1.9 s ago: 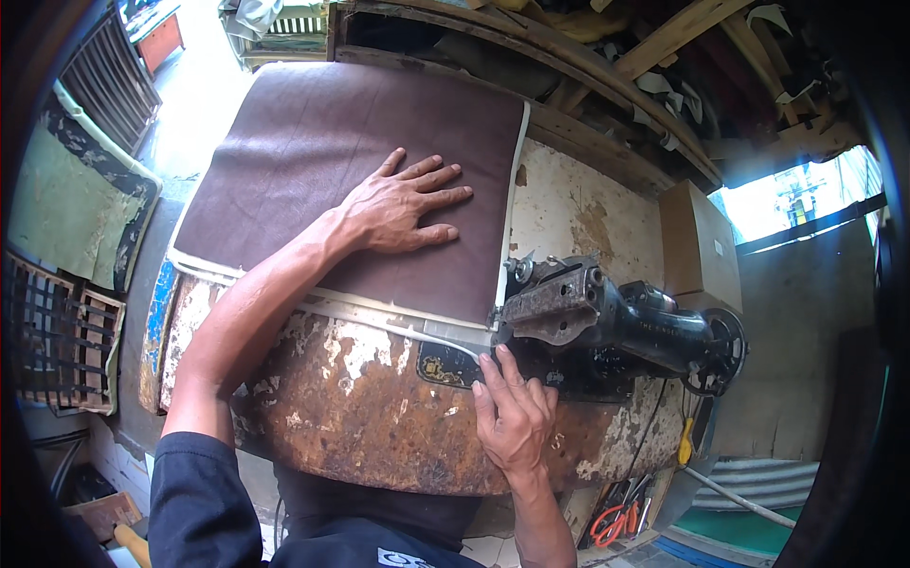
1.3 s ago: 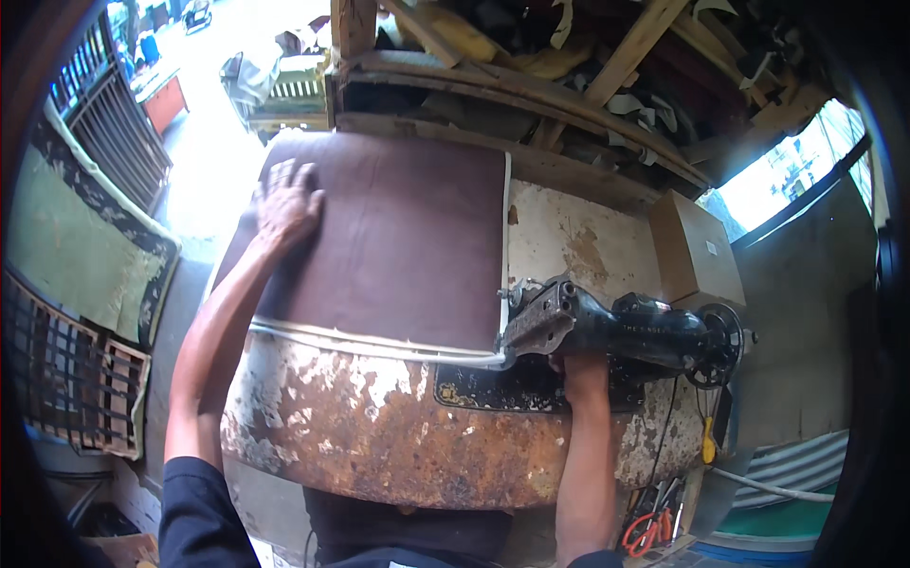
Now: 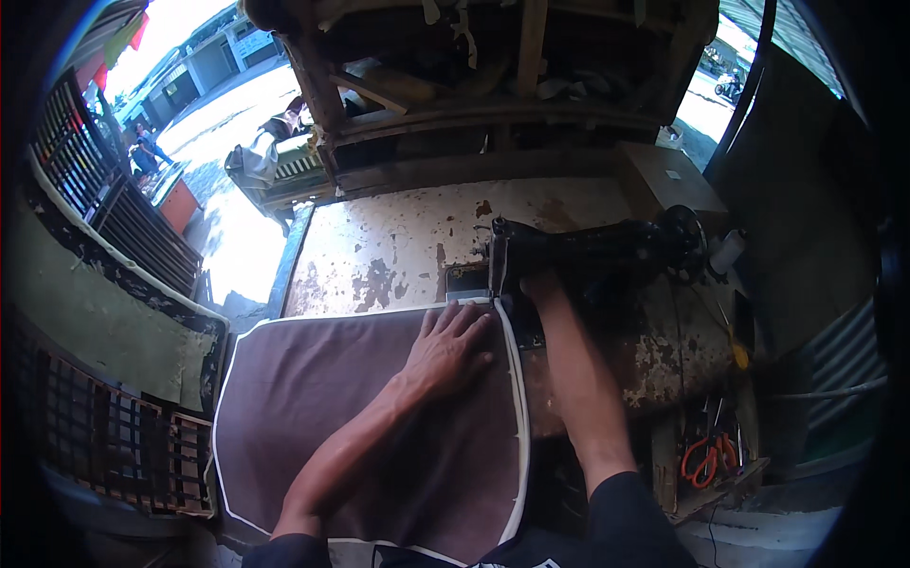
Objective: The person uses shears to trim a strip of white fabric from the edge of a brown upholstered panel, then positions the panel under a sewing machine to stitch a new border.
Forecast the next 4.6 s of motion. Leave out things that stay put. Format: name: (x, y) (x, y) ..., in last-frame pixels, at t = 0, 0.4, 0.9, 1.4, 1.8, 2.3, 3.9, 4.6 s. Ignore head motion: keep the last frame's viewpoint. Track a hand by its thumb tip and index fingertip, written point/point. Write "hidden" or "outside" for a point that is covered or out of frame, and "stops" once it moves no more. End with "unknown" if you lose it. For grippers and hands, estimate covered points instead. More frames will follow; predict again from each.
brown upholstery panel with white edging: (370, 423) (387, 423) (381, 421) (375, 420) (375, 412) (383, 395) (387, 374) (378, 367)
left hand: (487, 355)/(487, 315) (340, 356)/(334, 327) unknown
right hand: (499, 261)/(498, 234) (542, 320)/(560, 301) (510, 326)/(529, 298) (463, 406)/(486, 362) (473, 397)/(493, 355) (479, 408)/(499, 367) unknown

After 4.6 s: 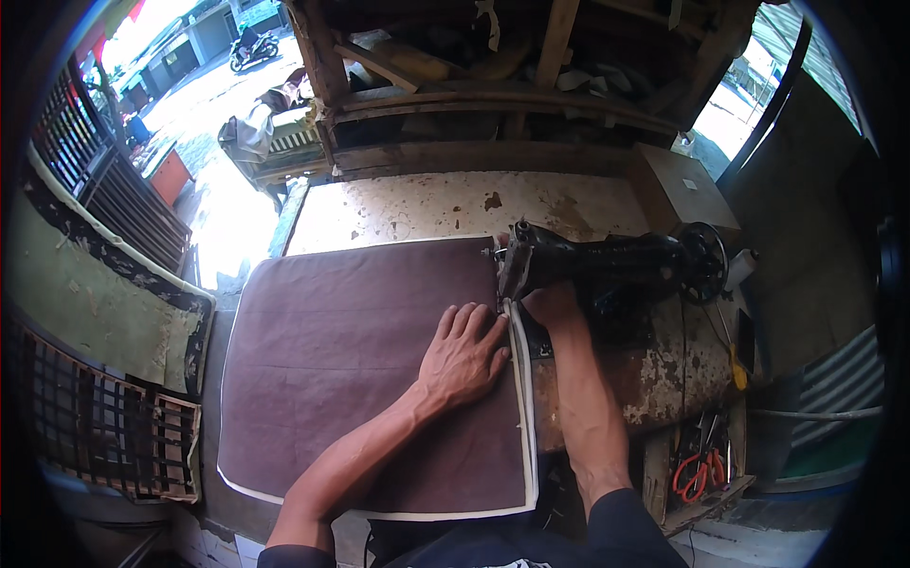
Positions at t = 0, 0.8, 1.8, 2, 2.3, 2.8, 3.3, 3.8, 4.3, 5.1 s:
brown upholstery panel with white edging: (377, 368) (377, 367) (379, 355) (376, 346) (380, 334) (386, 317) (388, 308) (390, 291) (389, 279) (392, 257)
left hand: (507, 353)/(508, 315) (509, 358)/(510, 306) (283, 368)/(272, 340) unknown
right hand: (535, 252)/(514, 244) (521, 246)/(508, 235) (497, 466)/(509, 429) (497, 461)/(510, 422) (498, 454)/(511, 416) (496, 449)/(510, 409) (497, 444)/(512, 402) (498, 430)/(514, 389) (501, 411)/(514, 372) (501, 380)/(512, 343)

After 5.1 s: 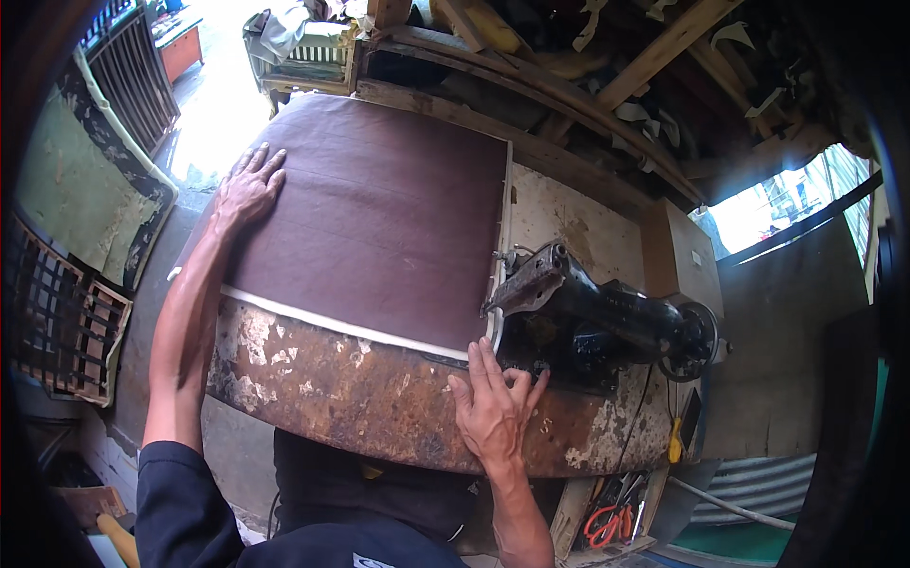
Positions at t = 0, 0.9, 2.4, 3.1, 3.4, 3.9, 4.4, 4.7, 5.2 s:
brown upholstery panel with white edging: (377, 214) (379, 203) (291, 328) (303, 415) (303, 415) (305, 416) (320, 403) (320, 384) (324, 362)
right hand: (452, 382)/(475, 348) (459, 369)/(482, 334) (543, 309)/(530, 302) (407, 519)/(395, 512) (526, 380)/(507, 379) (495, 341)/(490, 331) (400, 509)/(395, 506) (405, 486)/(398, 495) (399, 497)/(390, 492)

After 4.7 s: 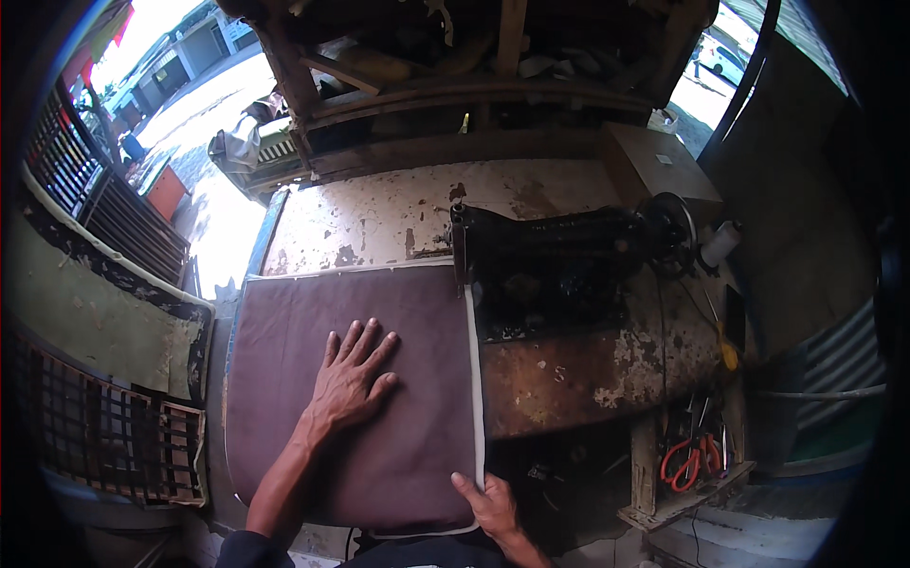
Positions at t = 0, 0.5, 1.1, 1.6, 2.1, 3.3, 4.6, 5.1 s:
brown upholstery panel with white edging: (353, 400) (354, 384) (356, 363) (358, 351) (361, 342) (362, 313) (361, 278) (370, 283)
right hand: (455, 475)/(456, 488) (448, 485)/(446, 485) (452, 471)/(450, 466) (462, 460)/(461, 461) (459, 465)/(456, 459) (464, 465)/(460, 467) (427, 426)/(443, 372) (452, 470)/(464, 422)

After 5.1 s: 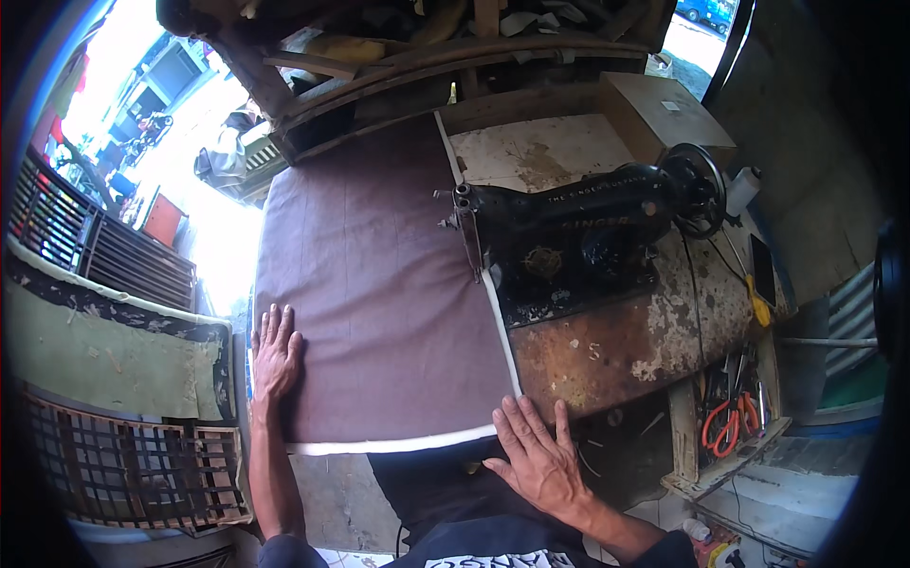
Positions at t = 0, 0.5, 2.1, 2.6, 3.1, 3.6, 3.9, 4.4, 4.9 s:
brown upholstery panel with white edging: (377, 281) (377, 273) (372, 241) (364, 226) (371, 227) (365, 223) (365, 222) stops
right hand: (492, 464)/(498, 414) (485, 454)/(496, 400) (472, 365)/(485, 310) (471, 354)/(482, 302) (477, 348)/(484, 299) (478, 347)/(484, 299) (478, 346)/(484, 298) (477, 345)/(485, 298) (696, 98)/(707, 107)

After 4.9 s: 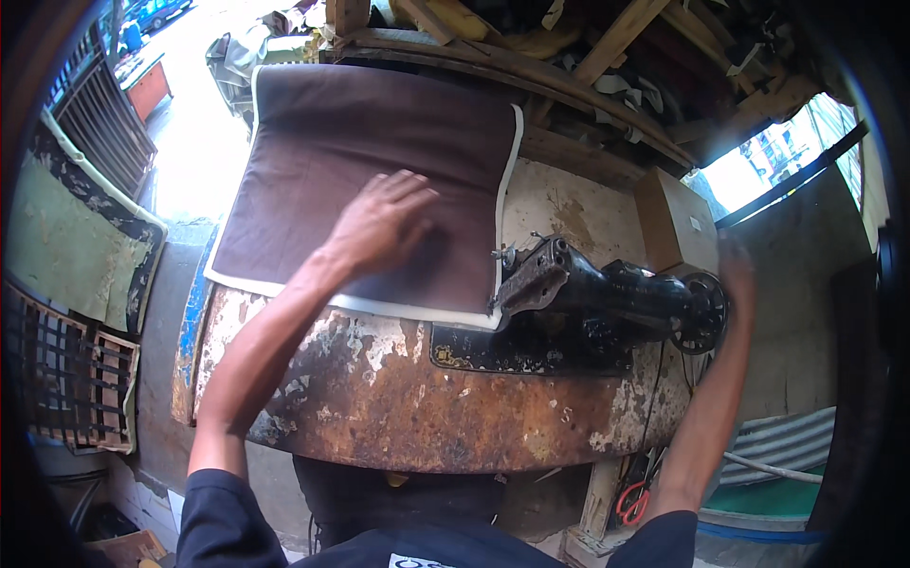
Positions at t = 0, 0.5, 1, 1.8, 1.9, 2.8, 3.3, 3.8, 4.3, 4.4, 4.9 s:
brown upholstery panel with white edging: (373, 192) (345, 203) (351, 203) (320, 428) (315, 420) (313, 407) (332, 408) (328, 384) (332, 362) (346, 368) (347, 347)
left hand: (424, 223)/(430, 191) (284, 182)/(281, 165) (245, 168)/(235, 177) (373, 395)/(367, 371) (425, 337)/(436, 295) (218, 263)/(217, 233) unknown
right hand: (722, 235)/(722, 242) (689, 347)/(675, 339) (560, 246)/(528, 214) (541, 292)/(520, 287) (510, 269)/(516, 252) (435, 519)/(408, 511) (452, 508)/(433, 497) (468, 486)/(450, 474) (476, 484)/(458, 468) (478, 482)/(462, 465) (482, 480)/(473, 454)

